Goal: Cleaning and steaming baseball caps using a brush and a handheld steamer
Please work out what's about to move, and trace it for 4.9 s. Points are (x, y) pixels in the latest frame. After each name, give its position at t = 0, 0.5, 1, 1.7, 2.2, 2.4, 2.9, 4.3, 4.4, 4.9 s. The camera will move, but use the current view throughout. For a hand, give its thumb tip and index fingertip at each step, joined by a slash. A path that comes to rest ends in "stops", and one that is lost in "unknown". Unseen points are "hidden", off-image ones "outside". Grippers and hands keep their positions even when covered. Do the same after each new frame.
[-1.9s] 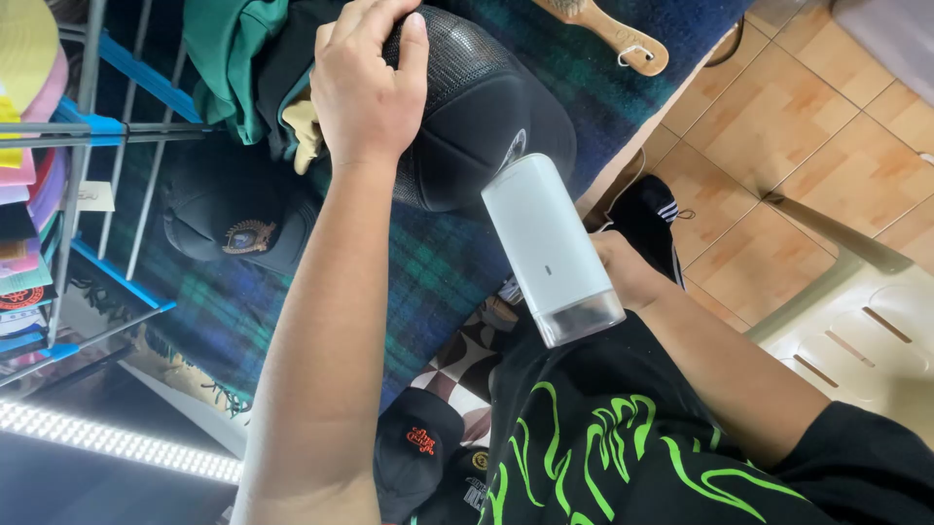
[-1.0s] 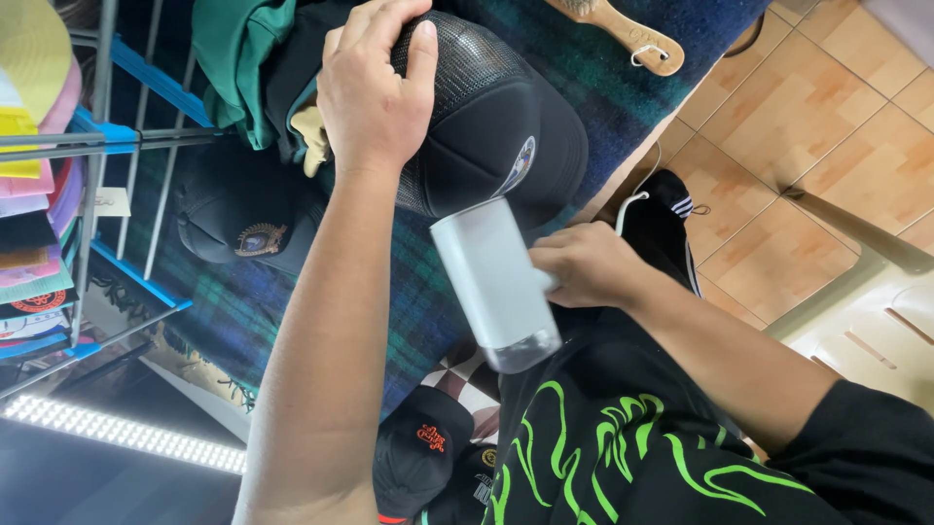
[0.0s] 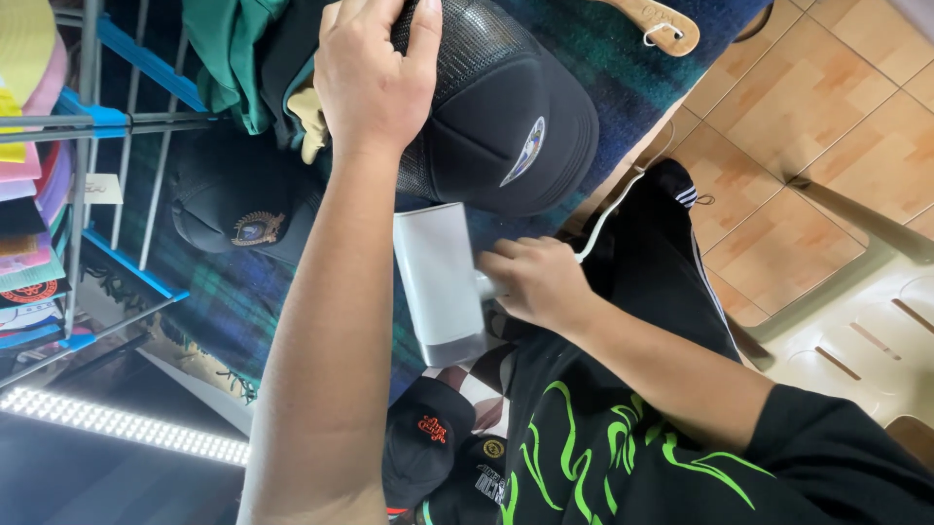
white handheld steamer: (441, 283) (591, 221) (634, 199) (660, 69) (594, 231) (542, 259) (460, 280) (664, 29) (690, 10) outside
left hand: (427, 5)/(415, 21) (427, 5)/(421, 5) (432, 2)/outside (428, 5)/outside (427, 5)/outside (427, 4)/outside (429, 2)/outside (423, 2)/outside (428, 2)/outside outside
right hand: (502, 281)/(487, 272) (594, 277)/(601, 235) (608, 253)/(613, 249) (637, 145)/(637, 148) (585, 284)/(590, 274) (547, 315)/(547, 281) (487, 312)/(499, 290) (646, 105)/(641, 102) (664, 87)/(660, 93) outside

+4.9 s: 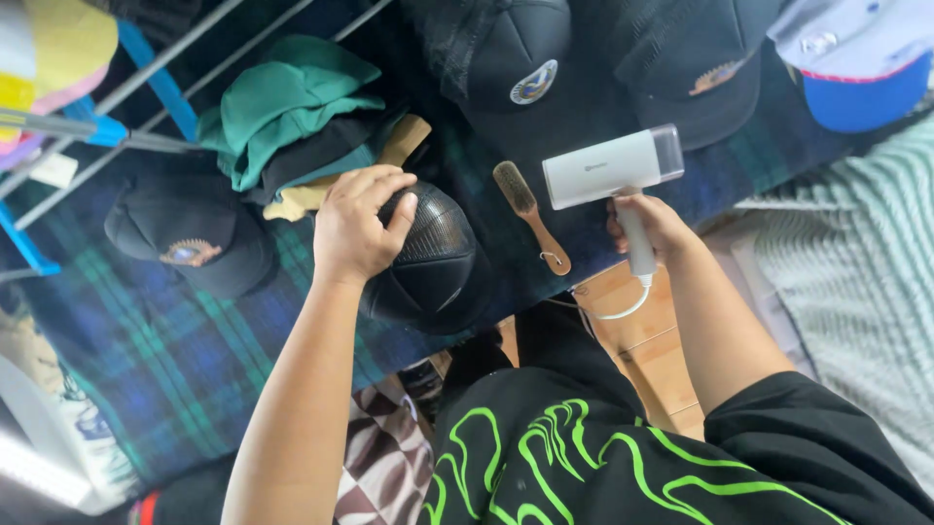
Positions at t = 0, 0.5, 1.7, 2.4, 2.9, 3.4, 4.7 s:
black mesh cap with round blue-white badge: (428, 258) (415, 257) (400, 335) (398, 415) (455, 361) (567, 181) (540, 75)
left hand: (413, 194)/(414, 179) (399, 353)/(381, 337) (373, 395)/(366, 372) (355, 397)/(356, 361) (417, 354)/(409, 328) (539, 231)/(538, 215) (519, 134)/(489, 121)
right hand: (615, 201)/(611, 211) (626, 222)/(648, 201) (519, 319)/(512, 283) (414, 430)/(396, 405) (502, 431)/(464, 378) (636, 149)/(584, 120) (595, 103)/(615, 45)

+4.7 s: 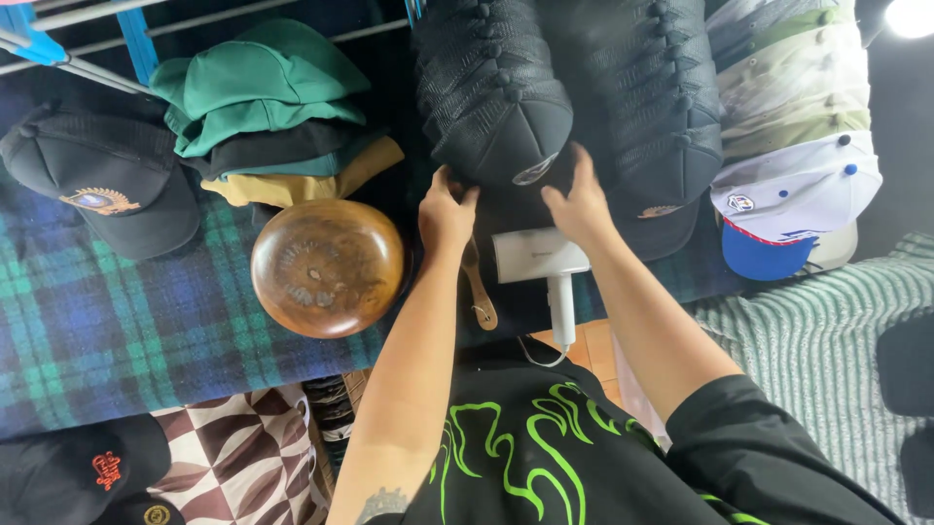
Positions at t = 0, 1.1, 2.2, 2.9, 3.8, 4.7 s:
black mesh cap with gold wreath emblem: (99, 182) (99, 182) (99, 182) (99, 182) (39, 171) (465, 384)
left hand: (475, 190)/(451, 169) (479, 176)/(441, 143) (417, 312)/(406, 279) (164, 282)/(173, 275) (79, 248)/(81, 243) (385, 368)/(384, 353)
right hand: (547, 189)/(577, 145) (500, 168)/(535, 98) (527, 235)/(548, 184) (332, 367)/(307, 336) (312, 380)/(305, 329) (490, 343)/(476, 331)

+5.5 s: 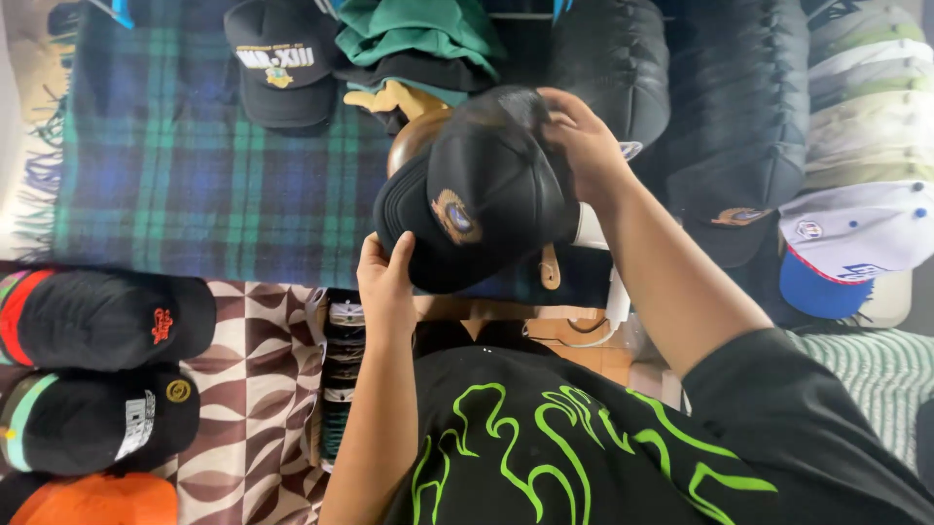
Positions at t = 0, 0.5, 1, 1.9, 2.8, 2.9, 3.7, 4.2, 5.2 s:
black mesh cap with gold wreath emblem: (479, 190) (446, 191) (455, 198) (456, 192) (452, 171) (452, 170) (454, 177) (455, 186) (460, 194)
wooden brush: (550, 265) (550, 265) (550, 265) (550, 265) (550, 265) (550, 265) (550, 265) (550, 265) (537, 210)
left hand: (406, 235)/(402, 235) (403, 252)/(407, 250) (420, 263)/(425, 261) (441, 271)/(436, 275) (428, 158)/(418, 132) (426, 163)/(413, 135) (429, 129)/(421, 101) (432, 120)/(440, 99) (421, 259)/(414, 258)
right hand: (542, 131)/(539, 95) (466, 102)/(449, 103) (459, 114)/(433, 113) (483, 104)/(471, 88) (475, 172)/(493, 132) (475, 171)/(491, 131) (472, 146)/(497, 115) (468, 110)/(483, 112) (524, 262)/(536, 236)

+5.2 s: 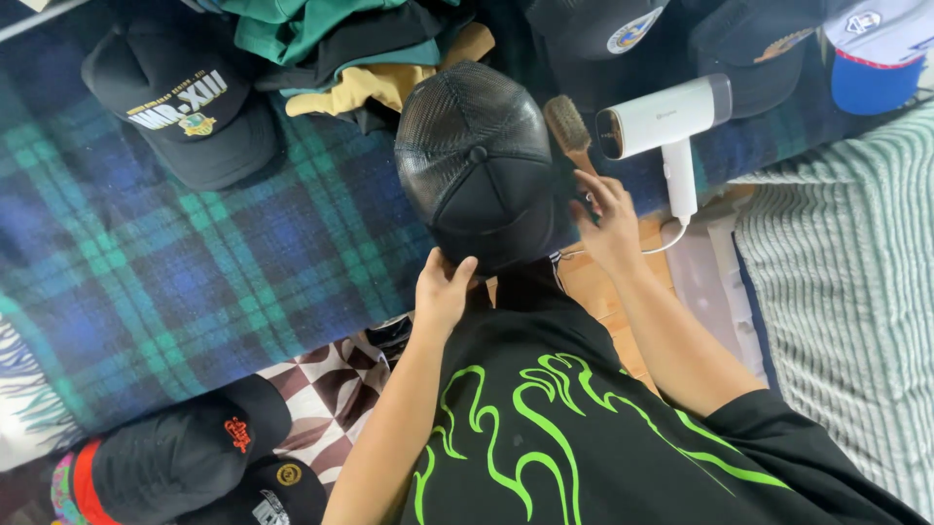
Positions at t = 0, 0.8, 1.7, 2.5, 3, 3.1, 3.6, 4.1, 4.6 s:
black mesh cap with gold wreath emblem: (476, 168) (473, 169) (470, 155) (487, 184) (486, 179) (476, 164) (481, 169) (474, 173) (470, 169)
wooden brush: (576, 150) (595, 112) (444, 249) (389, 291) (337, 200) (347, 151) (575, 149) (553, 112) (587, 209)
left hand: (472, 257)/(460, 258) (483, 234)/(435, 224) (473, 253)/(447, 245) (474, 255)/(462, 270) (469, 256)/(455, 253) (468, 254)/(458, 254) (476, 255)/(464, 255) (492, 247)/(439, 232) (492, 242)/(427, 227)
right hand: (572, 207)/(575, 175) (632, 172)/(616, 126) (531, 200)/(467, 234) (437, 228)/(451, 233) (353, 223)/(401, 138) (382, 111)/(366, 105) (607, 182)/(594, 155) (562, 154)/(564, 119) (607, 254)/(600, 214)

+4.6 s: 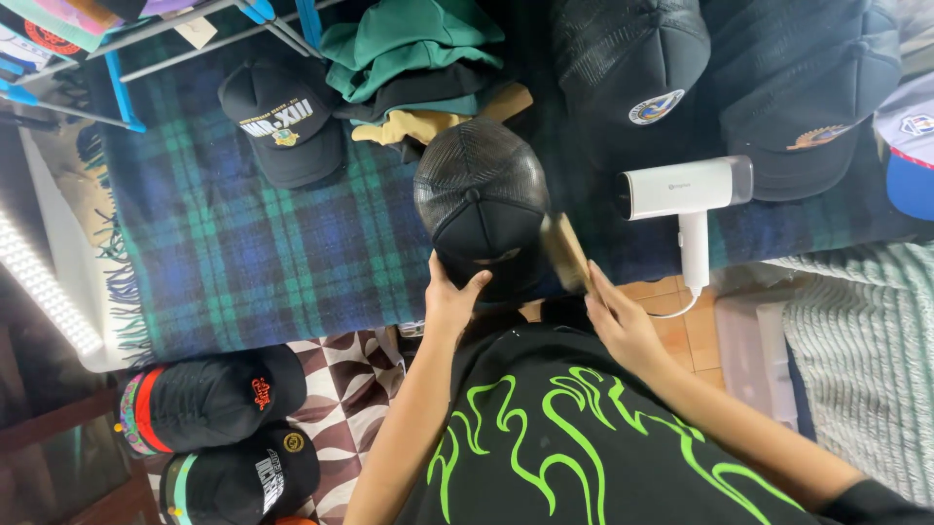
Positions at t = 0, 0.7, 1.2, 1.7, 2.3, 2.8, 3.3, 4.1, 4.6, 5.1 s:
black mesh cap with gold wreath emblem: (483, 204) (481, 206) (481, 207) (487, 209) (486, 205) (495, 208) (490, 207) (468, 206) (500, 211) (514, 207)
wooden brush: (574, 257) (550, 140) (543, 160) (511, 121) (393, 260) (386, 163) (561, 185) (535, 141) (510, 200) (606, 239)
left hand: (488, 271)/(438, 247) (486, 270)/(435, 245) (485, 270)/(437, 244) (482, 277)/(436, 249) (486, 273)/(450, 255) (472, 278)/(441, 253) (481, 275)/(451, 257) (475, 270)/(446, 260) (386, 203)/(368, 190) (502, 169)/(492, 135)
right hand: (591, 303)/(591, 264) (581, 191)/(572, 144) (558, 210)/(558, 167) (548, 156)/(527, 126) (429, 254)/(417, 263) (391, 150)/(393, 154) (576, 236)/(574, 206) (547, 203)/(551, 163) (550, 241)/(538, 227) (632, 286)/(619, 247)

